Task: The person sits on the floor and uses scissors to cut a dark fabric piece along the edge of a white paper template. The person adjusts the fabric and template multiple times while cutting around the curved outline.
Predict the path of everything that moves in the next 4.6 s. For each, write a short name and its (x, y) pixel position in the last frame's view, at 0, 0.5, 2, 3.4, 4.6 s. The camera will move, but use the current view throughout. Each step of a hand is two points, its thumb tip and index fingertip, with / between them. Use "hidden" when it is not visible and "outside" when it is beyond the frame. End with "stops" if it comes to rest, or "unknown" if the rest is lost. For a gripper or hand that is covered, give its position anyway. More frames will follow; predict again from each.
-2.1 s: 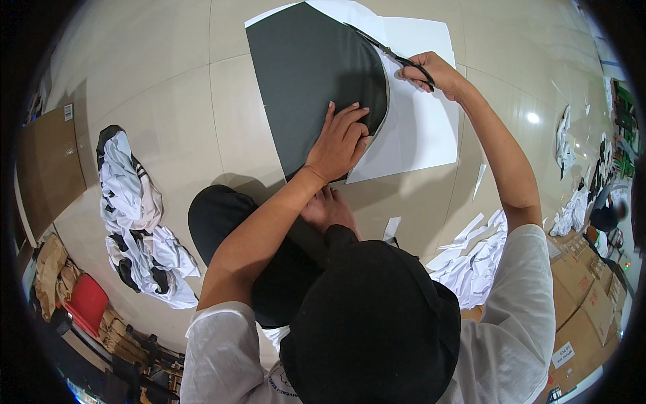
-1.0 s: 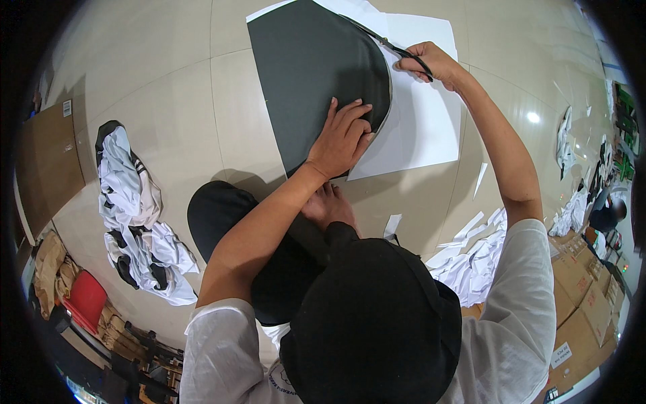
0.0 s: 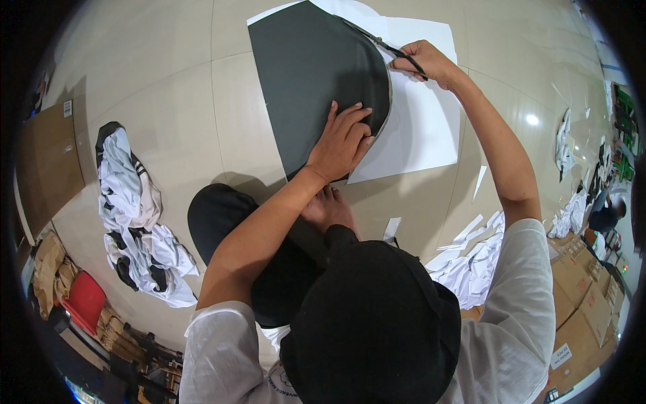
black scissors: (384, 44) (380, 42) (373, 39) (362, 35) (355, 32)
right hand: (391, 65)/(405, 70) (387, 62)/(404, 69) (381, 59)/(394, 64) (366, 51)/(383, 59) (358, 50)/(376, 57)

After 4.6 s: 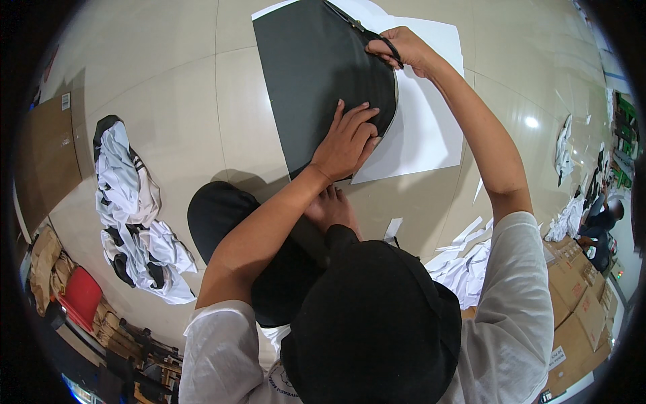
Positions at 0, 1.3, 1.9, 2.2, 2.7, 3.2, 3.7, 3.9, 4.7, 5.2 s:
black scissors: (364, 30) (355, 25) (419, 22) (449, 80) (464, 194) (435, 158) (396, 152) (394, 153) (392, 138) (393, 135)
dark fabric piece: (322, 82) (323, 81) (323, 84) (320, 86) (291, 108) (273, 107) stops
white paper sheet: (424, 113) (424, 113) (422, 113) (422, 122) (444, 196) (460, 205) stops
left hand: (373, 141)/(373, 133) (377, 139)/(372, 133) (373, 139)/(363, 117) (355, 121)/(325, 82) (269, 157)/(284, 113) (348, 126)/(344, 112) stops
right hand: (367, 49)/(384, 57) (354, 42)/(369, 52) (405, 42)/(428, 48) (433, 93)/(457, 96) (450, 198)/(465, 203) (420, 176)/(423, 180) (391, 167)/(397, 180) (391, 169)/(398, 183) (390, 154)/(396, 165) (392, 154)/(398, 164)

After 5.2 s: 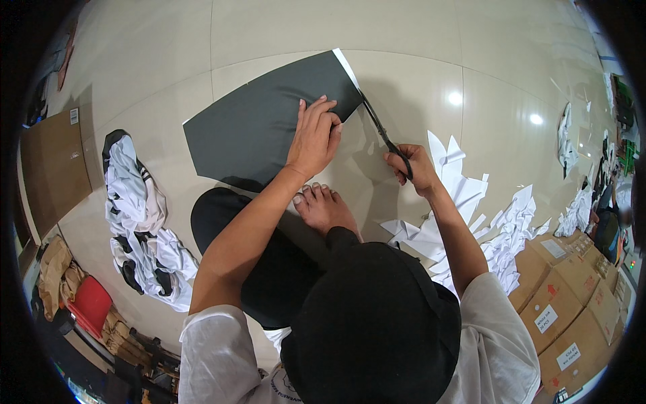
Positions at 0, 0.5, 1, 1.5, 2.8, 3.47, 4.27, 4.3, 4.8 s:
black scissors: (385, 136) (385, 136) (386, 137) (381, 128) (375, 120) (374, 122) (370, 116) stops
right hand: (385, 155)/(393, 165) (386, 158)/(396, 166) (388, 159)/(397, 167) (383, 150)/(390, 161) (374, 141)/(383, 152) (373, 144)/(382, 154) (368, 137)/(377, 146) (368, 137)/(377, 147) (365, 131)/(373, 142)

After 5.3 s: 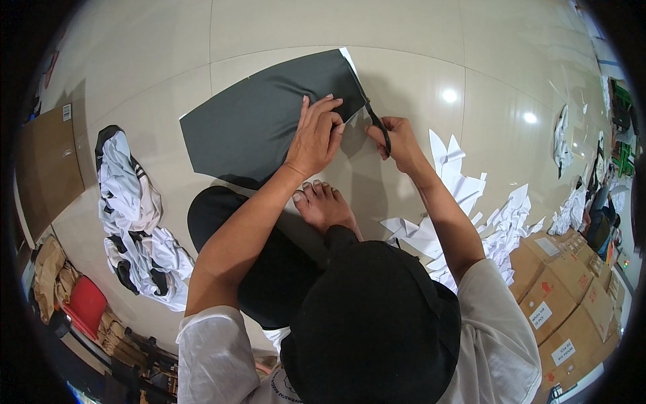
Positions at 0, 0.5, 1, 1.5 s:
black scissors: (369, 108) (366, 102) (365, 99) (363, 95)

